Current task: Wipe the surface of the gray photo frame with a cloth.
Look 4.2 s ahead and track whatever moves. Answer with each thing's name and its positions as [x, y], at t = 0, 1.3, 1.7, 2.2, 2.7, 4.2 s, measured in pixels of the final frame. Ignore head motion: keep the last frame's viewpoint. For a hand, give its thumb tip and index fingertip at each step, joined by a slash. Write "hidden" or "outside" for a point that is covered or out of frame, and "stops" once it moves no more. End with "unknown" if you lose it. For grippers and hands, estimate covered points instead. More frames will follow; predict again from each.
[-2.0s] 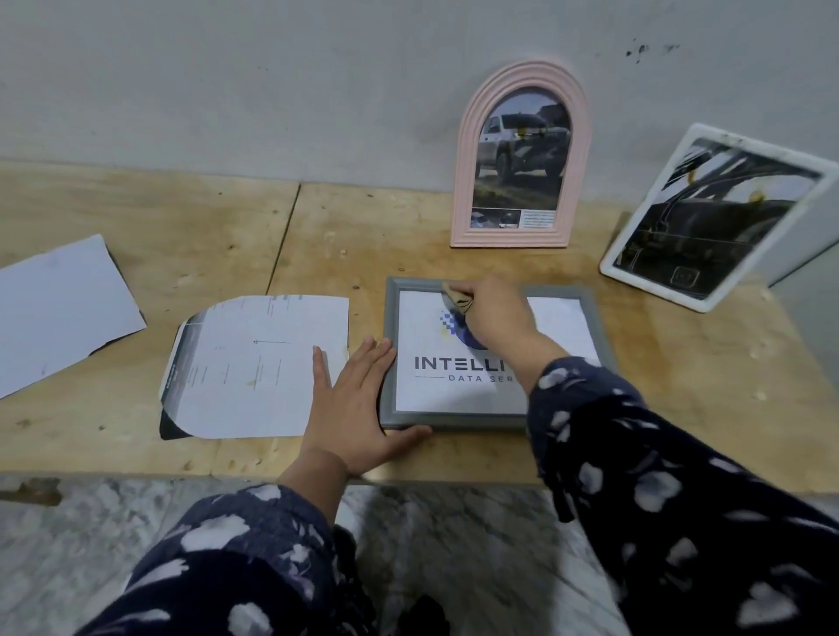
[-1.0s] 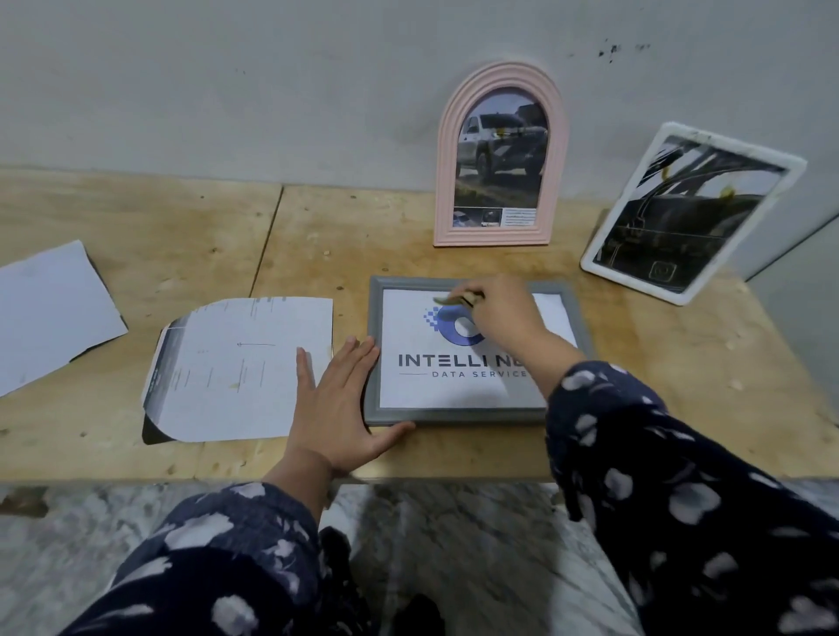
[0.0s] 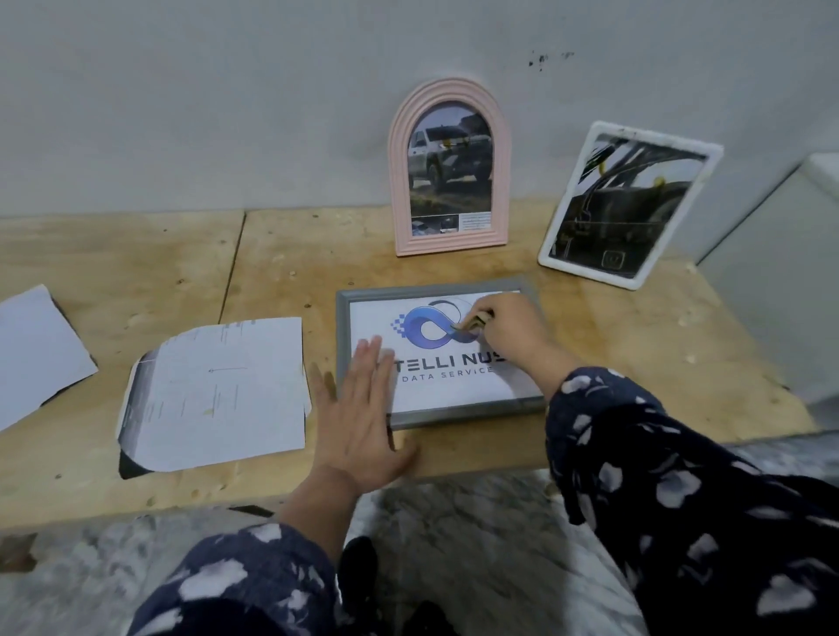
tan cloth: [472, 323] [492, 310] [503, 347] [504, 375] [516, 354] [383, 439]
left hand: [417, 429]/[383, 351] [476, 412]/[437, 342] [483, 406]/[440, 334] [481, 405]/[447, 334] [465, 392]/[417, 319] [347, 417]/[313, 384]
right hand: [495, 321]/[465, 331] [510, 328]/[480, 292] [523, 354]/[497, 336] [528, 382]/[500, 363] [536, 357]/[507, 340] [391, 438]/[376, 442]

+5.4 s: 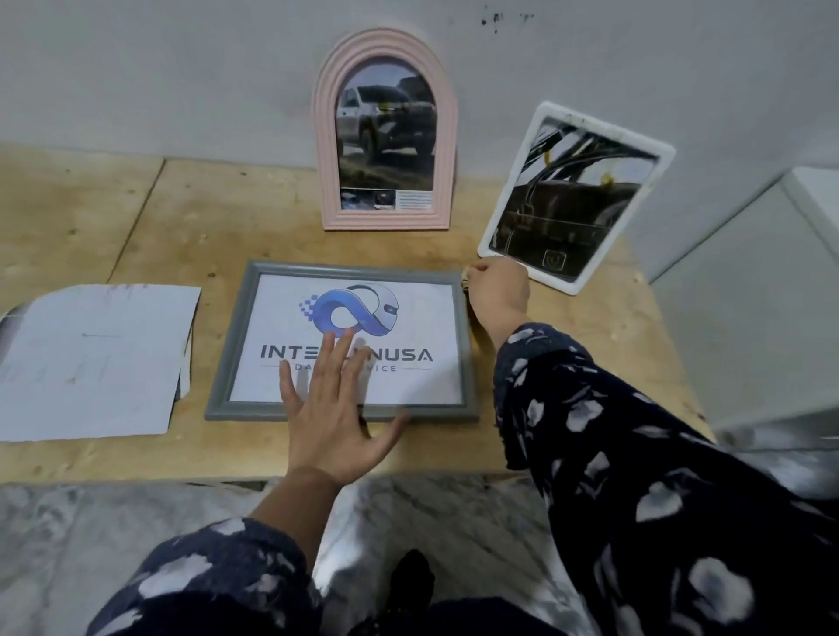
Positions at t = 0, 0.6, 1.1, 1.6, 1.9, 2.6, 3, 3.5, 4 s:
tan cloth: [467, 279] [458, 320] [468, 390] [489, 421] [466, 407] [331, 408] [226, 411] [305, 282] [249, 271]
left hand: [404, 405]/[359, 345] [406, 410]/[365, 349] [411, 404]/[361, 338] [372, 407]/[342, 349] [278, 412]/[224, 360] [252, 418]/[221, 368] [197, 375]/[206, 353] [221, 312]/[225, 303] [249, 275]/[246, 282]
right hand: [478, 269]/[470, 272] [471, 318]/[459, 328] [484, 385]/[475, 386] [491, 425]/[492, 404] [478, 429]/[468, 423] [339, 411]/[330, 420] [229, 412]/[214, 415] [309, 276]/[293, 277] [261, 258]/[251, 269]

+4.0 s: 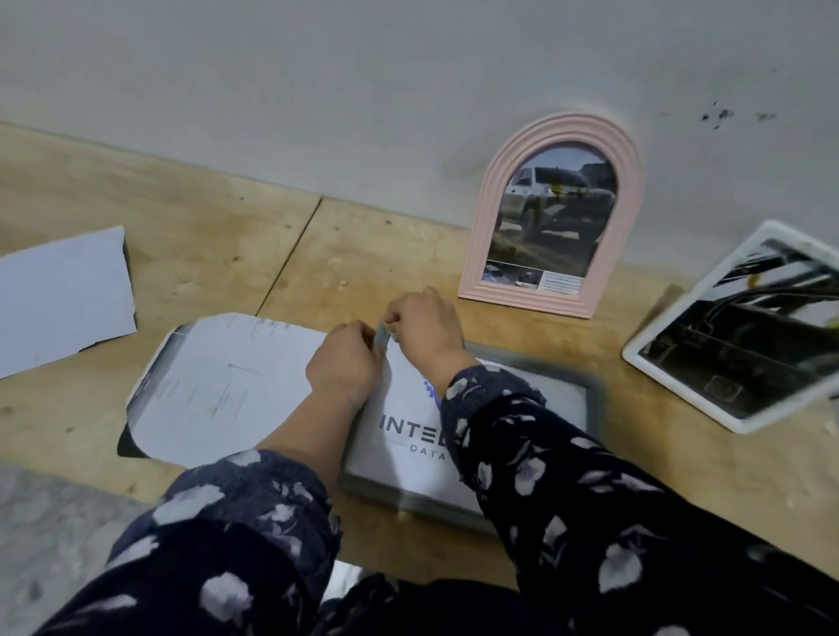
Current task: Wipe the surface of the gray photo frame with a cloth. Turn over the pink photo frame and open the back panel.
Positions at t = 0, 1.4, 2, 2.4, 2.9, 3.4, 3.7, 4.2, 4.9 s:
gray photo frame: [452, 426] [475, 432] [363, 326] [206, 167] [212, 134] [316, 162] stops
tan cloth: [383, 333] [606, 430] [504, 333] [376, 288] [323, 299] stops
left hand: [380, 335]/[374, 338] [383, 335]/[374, 340] [195, 231]/[222, 256] outside/[23, 82] [42, 54]/[68, 85] [203, 71]/[210, 92] [209, 73]/[219, 83] [331, 136]/[312, 97] [520, 189]/[482, 164]
right hand: [396, 322]/[385, 332] [634, 389]/[629, 394] [508, 302]/[490, 302] [385, 271]/[374, 265] [368, 227]/[373, 217] [411, 251]/[421, 220] [406, 262]/[432, 226] [436, 278]/[442, 244] [602, 273]/[606, 243]

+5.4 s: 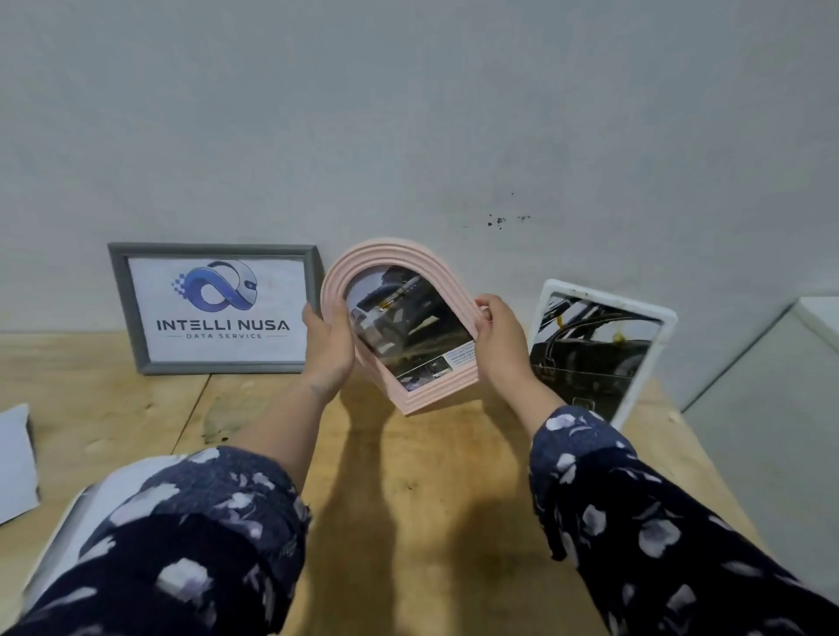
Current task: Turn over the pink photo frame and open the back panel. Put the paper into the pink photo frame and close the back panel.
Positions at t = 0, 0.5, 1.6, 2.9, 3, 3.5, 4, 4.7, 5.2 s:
pink arched photo frame: [404, 325] [391, 453] [395, 535] stops
brown arched back panel: hidden hidden [401, 505] [400, 501] [399, 503] [418, 461] [588, 509] [596, 520] [626, 523]
truck brochure photo: [406, 327] hidden hidden hidden hidden [431, 587] [431, 587] [431, 587] [409, 561]
left hand: [336, 292]/[305, 298] [286, 422]/[301, 434] [324, 549]/[305, 537] [345, 522]/[293, 508] [341, 524]/[291, 510] [370, 487]/[314, 471] [562, 532]/[511, 506] [559, 545]/[520, 517] [365, 550]/[314, 527]
right hand: [481, 313]/[474, 299] [464, 481]/[439, 455] [455, 629]/[474, 536] [480, 625]/[483, 547] [482, 627]/[483, 541] [519, 525]/[524, 467] [725, 582]/[702, 532] [725, 579]/[691, 544] [463, 549]/[481, 503]

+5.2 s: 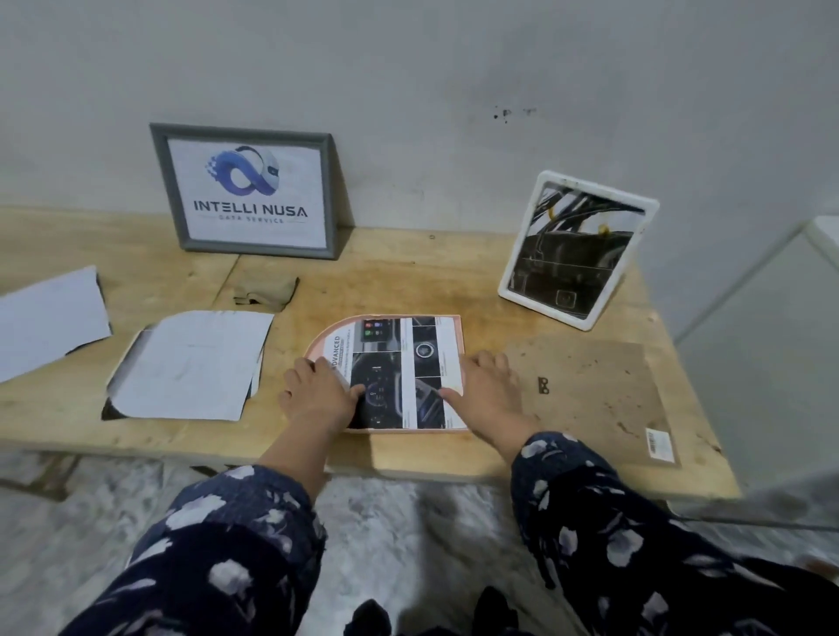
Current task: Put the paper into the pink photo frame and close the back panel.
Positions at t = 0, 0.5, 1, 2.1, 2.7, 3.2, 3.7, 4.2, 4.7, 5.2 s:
truck brochure photo: [391, 372] [385, 371] [393, 359] [51, 346] [72, 344] [63, 333] stops
white arch-cut paper: [191, 365] [191, 365] [191, 365] [191, 365] [191, 365] [213, 376] [217, 373] [216, 372] [213, 371] [200, 358]
left hand: [362, 380]/[322, 363] [355, 386]/[320, 357] [343, 373]/[335, 353] outside outside [121, 337]/[115, 329] [171, 356]/[146, 328] [173, 358]/[150, 324] [173, 354]/[154, 323] [146, 315]/[152, 296]
right hand: [439, 383]/[459, 357] [422, 393]/[446, 366] [428, 369]/[455, 344] [82, 307]/[82, 298] [81, 304]/[92, 298] [209, 322]/[211, 310] [251, 357]/[280, 317] [253, 359]/[271, 312] [269, 355]/[256, 323] [265, 356]/[282, 329]

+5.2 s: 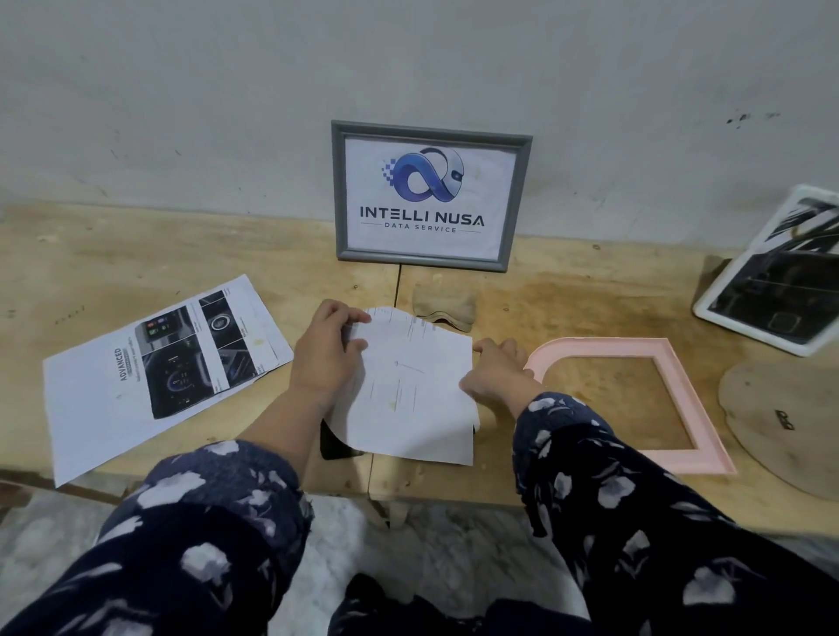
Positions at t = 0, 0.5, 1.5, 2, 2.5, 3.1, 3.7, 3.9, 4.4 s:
brown arched back panel: [793, 426] [793, 426] [793, 426] [793, 426] [793, 426] [756, 418] [733, 404] [690, 381] [566, 370]
white arch-cut paper: [404, 386] [516, 358] [630, 404] [618, 403] [633, 406] [617, 404] stops
left hand: [361, 340]/[368, 320] [442, 319]/[433, 295] [577, 394]/[556, 353] [571, 390]/[554, 359] [610, 393]/[589, 369] [768, 431]/[718, 408] [763, 418]/[703, 397] [718, 400]/[658, 375] [594, 409]/[526, 365]
right hand: [474, 383]/[476, 352] [564, 342]/[561, 327] [696, 401]/[675, 365] [675, 405]/[676, 385] [731, 419]/[718, 401] outside outside outside [706, 396]/[691, 372]

